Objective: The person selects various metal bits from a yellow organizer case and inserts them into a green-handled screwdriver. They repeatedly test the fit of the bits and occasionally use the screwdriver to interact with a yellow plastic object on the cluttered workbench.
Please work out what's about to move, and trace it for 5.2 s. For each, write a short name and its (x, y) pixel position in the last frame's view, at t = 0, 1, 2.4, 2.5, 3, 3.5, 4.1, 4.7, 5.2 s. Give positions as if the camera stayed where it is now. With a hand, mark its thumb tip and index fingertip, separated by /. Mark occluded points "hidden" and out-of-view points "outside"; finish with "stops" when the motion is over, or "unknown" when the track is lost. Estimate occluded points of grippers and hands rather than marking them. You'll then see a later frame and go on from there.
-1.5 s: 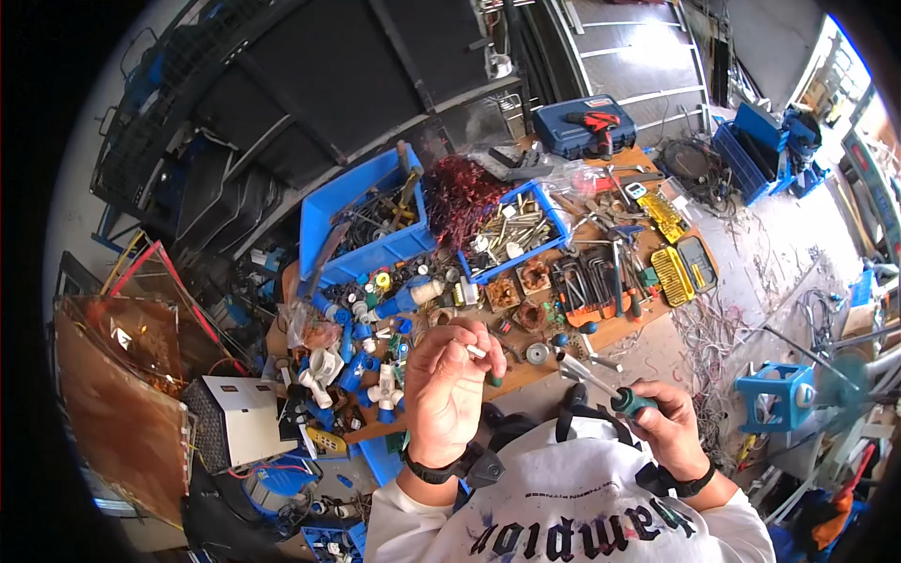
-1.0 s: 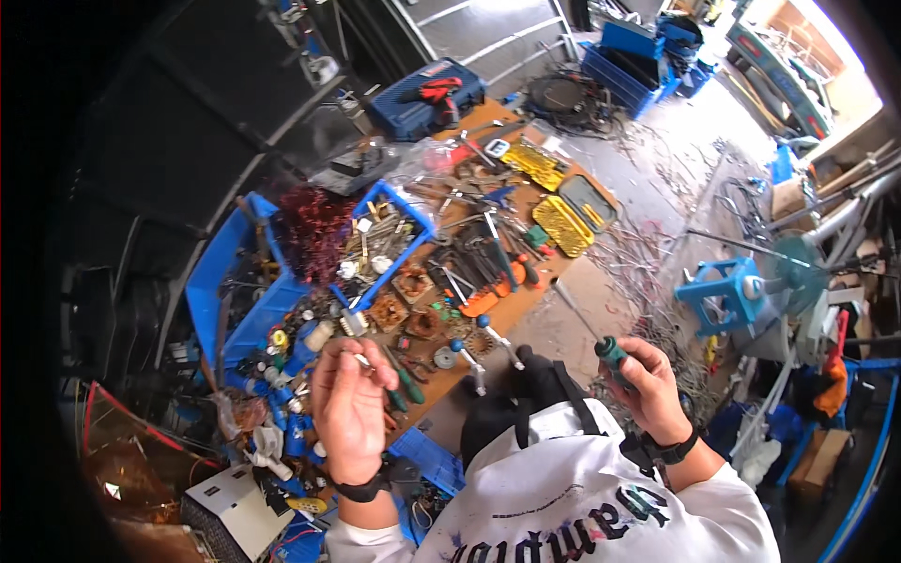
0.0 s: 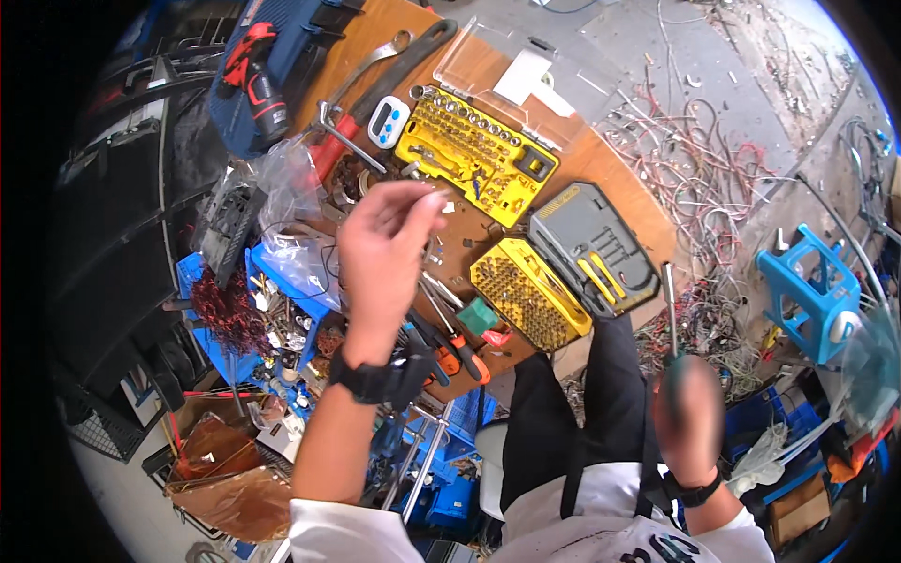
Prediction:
green-handled screwdriver: (674, 352) (670, 330) (680, 315) (678, 315) (675, 317) (676, 316) (676, 316) (656, 331) (605, 391)
small metal bit: (445, 194) (496, 153) (478, 143) (476, 144) hidden hidden hidden hidden hidden
small metal bit: hidden hidden hidden hidden hidden hidden (491, 150) (507, 186) (494, 327)
left hand: (432, 197)/(431, 189) (488, 163)/(485, 153) (473, 154)/(470, 145) (472, 154)/(468, 145) (469, 153)/(465, 142) (480, 161)/(479, 149) (482, 157)/(484, 148) (485, 177)/(493, 180) (459, 313)/(470, 302)
right hand: (689, 383)/(675, 363) (693, 356)/(671, 348) (697, 344)/(678, 336) (695, 343)/(676, 336) (694, 340)/(675, 334) (695, 339)/(675, 334) (697, 340)/(676, 335) (675, 356)/(663, 341) (632, 429)/(628, 398)

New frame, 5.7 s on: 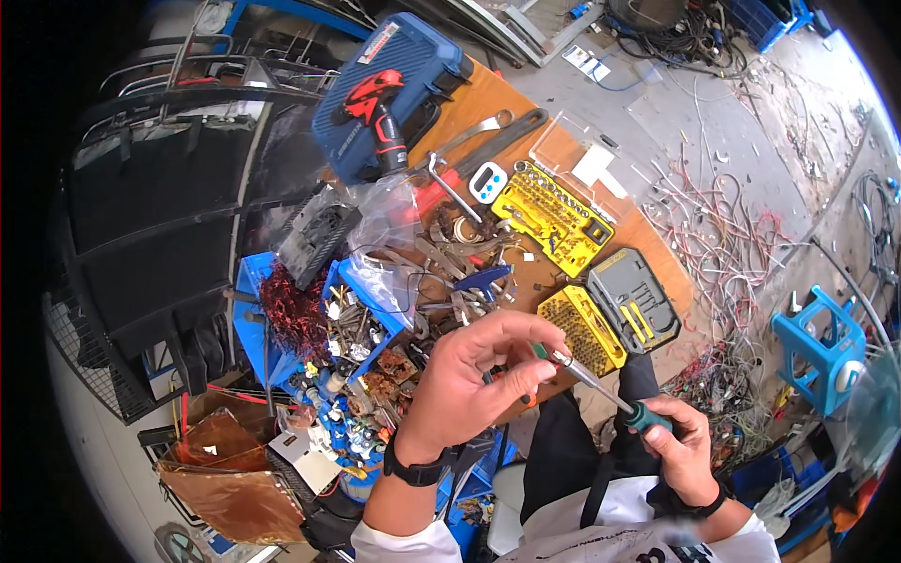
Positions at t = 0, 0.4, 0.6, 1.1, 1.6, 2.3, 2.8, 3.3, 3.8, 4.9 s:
green-handled screwdriver: (624, 405) (605, 426) (583, 454) (463, 553) (361, 562) (321, 558) (293, 541) (306, 531) (299, 542) (294, 556)
yellow plastic power strip: hidden hidden (354, 470) (354, 470) (354, 470) (354, 470) (364, 462) (332, 480) (282, 523) (278, 535)
small metal bit: (559, 358) (516, 406) (474, 476) hidden hidden hidden hidden hidden (289, 527) (274, 541)
left hand: (547, 363)/(553, 342) (517, 417)/(520, 400) (477, 491)/(472, 470) outside outside (361, 487)/(362, 486) (368, 458)/(369, 465) (339, 487)/(338, 478) (284, 531)/(286, 517) (282, 548)/(285, 529)
right hand: (646, 434)/(642, 411) (623, 460)/(626, 429) (590, 483)/(602, 452) outside/(473, 547) outside/(362, 562) outside/(328, 546) (296, 555)/(296, 534) (308, 544)/(307, 526) (304, 554)/(299, 544) outside/(293, 558)

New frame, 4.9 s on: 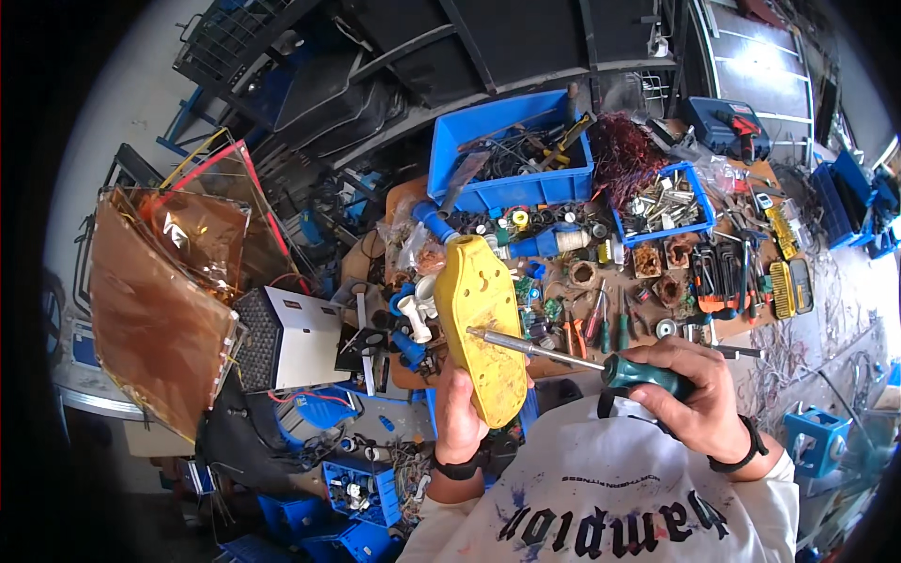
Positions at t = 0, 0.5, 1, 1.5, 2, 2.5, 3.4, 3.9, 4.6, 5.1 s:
green-handled screwdriver: (600, 367) (607, 388) (607, 393) (601, 399) (625, 390) (630, 383) (626, 390) (612, 366) (671, 372) (694, 351)
yellow plastic power strip: (481, 331) (464, 332) (463, 337) (470, 345) (463, 352) (467, 352) (465, 354) (469, 351) (398, 379) (404, 374)
small metal bit: (476, 332) (476, 347) (476, 356) (465, 351) (492, 337) (500, 331) (505, 338) (495, 331) hidden hidden
left hand: (450, 375)/(492, 330) (457, 385)/(459, 334) (456, 393)/(458, 340) (439, 385)/(485, 344) (422, 394)/(486, 345) (428, 393)/(494, 347) (447, 410)/(476, 352) (438, 394)/(477, 349) (408, 381)/(402, 384) (417, 374)/(397, 384)
right hand: (631, 398)/(632, 358) (647, 424)/(651, 379) (646, 429)/(652, 382) (639, 437)/(647, 388) (666, 426)/(676, 380) (667, 422)/(679, 374) (666, 429)/(679, 379) (674, 400)/(656, 366) (672, 390)/(674, 360) (694, 385)/(688, 355)

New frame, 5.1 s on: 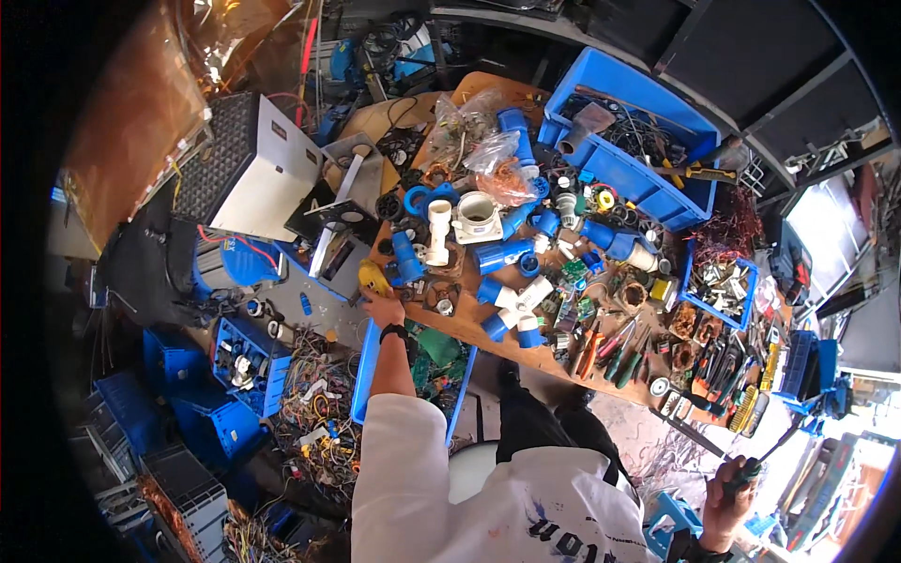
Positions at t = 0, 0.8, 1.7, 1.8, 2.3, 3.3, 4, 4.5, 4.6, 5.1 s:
green-handled screwdriver: (755, 464) (720, 457) (774, 484) (777, 477) (767, 451) (753, 452) stops
yellow plastic power strip: (374, 280) (614, 389) hidden hidden hidden hidden hidden hidden hidden hidden
small metal bit: hidden (715, 403) (835, 423) (820, 403) (784, 367) (771, 372) (771, 372) hidden hidden hidden
left hand: (390, 287)/(360, 287) (748, 413)/(759, 386) (844, 416)/(836, 419) (827, 395)/(821, 398) (788, 364)/(784, 362) (771, 371)/(772, 370) stops
right hand: (746, 491)/(743, 462) (723, 484)/(726, 461) (771, 499)/(771, 488) (775, 492)/(775, 482) (770, 461)/(764, 456) (760, 459)/(751, 458) stops

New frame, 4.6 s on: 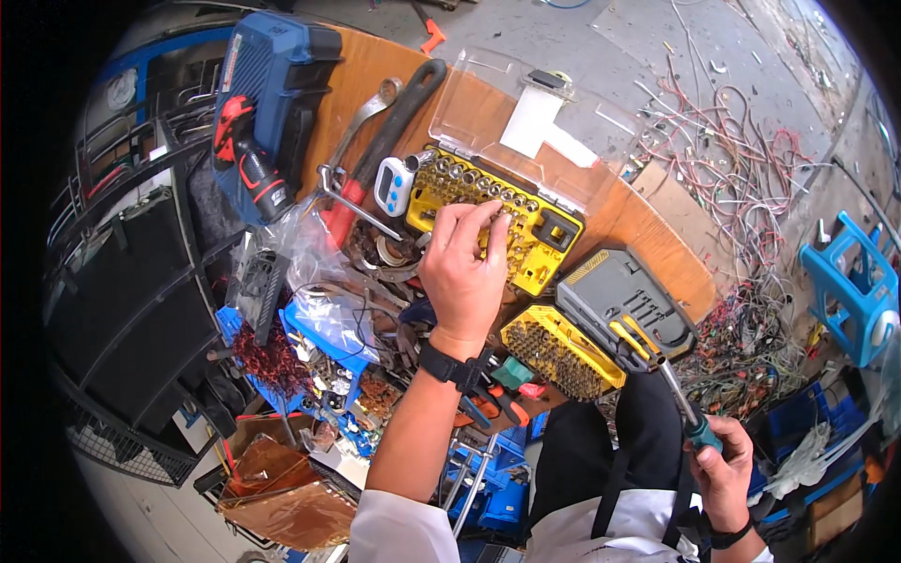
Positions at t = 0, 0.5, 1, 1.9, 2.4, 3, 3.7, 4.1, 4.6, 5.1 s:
green-handled screwdriver: (691, 418) (694, 414) (698, 413) (710, 406) (702, 396) (703, 397) (700, 402) (696, 405) (684, 413) (681, 417)
left hand: (499, 222)/(497, 208) (499, 222)/(498, 212) (505, 222)/(507, 210) (433, 224)/(429, 218) (426, 203)/(420, 197) (431, 201)/(427, 195) (424, 198)/(418, 192) (411, 208)/(407, 204) (434, 220)/(430, 228) (466, 234)/(454, 249)
right hand: (702, 452)/(708, 422) (704, 450)/(709, 420) (709, 447)/(713, 420) (716, 439)/(719, 416) (707, 433)/(712, 410) (709, 430)/(714, 409) (705, 435)/(711, 413) (700, 439)/(706, 416) (691, 448)/(697, 424) (688, 449)/(695, 423)

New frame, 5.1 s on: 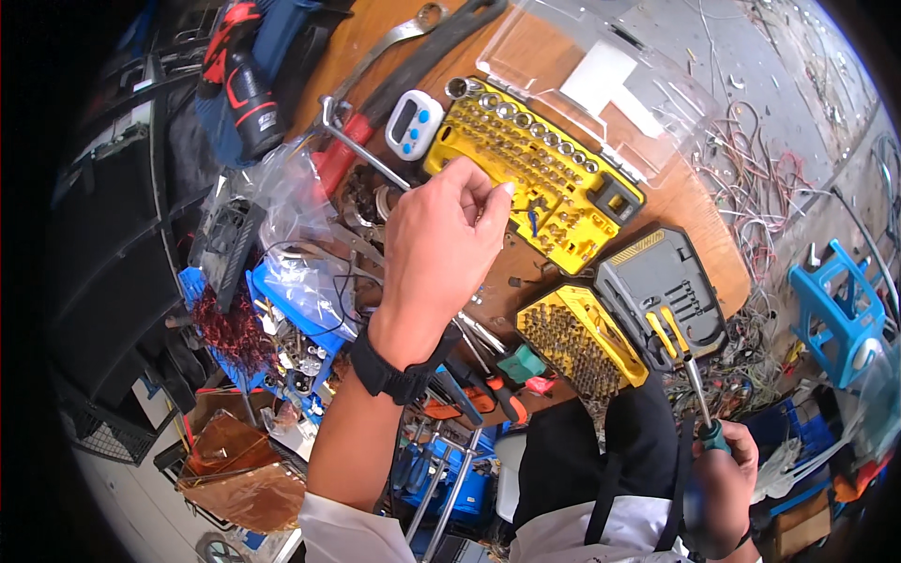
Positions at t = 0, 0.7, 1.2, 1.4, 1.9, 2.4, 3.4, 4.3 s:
green-handled screwdriver: (707, 419) (705, 419) (710, 418) (712, 418) (715, 417) (715, 432) outside outside
small metal bit: hidden hidden hidden hidden (539, 151) (549, 209) hidden outside
left hand: (502, 189)/(483, 206) (517, 174)/(511, 163) (526, 166)/(523, 159) (529, 164)/(525, 157) (527, 158)/(524, 152) (519, 203)/(520, 198) unknown
right hand: (717, 453)/(718, 426) (716, 453)/(716, 427) (722, 451)/(721, 424) (724, 451)/(723, 424) (726, 450)/(725, 424) (724, 470)/(725, 437) outside outside

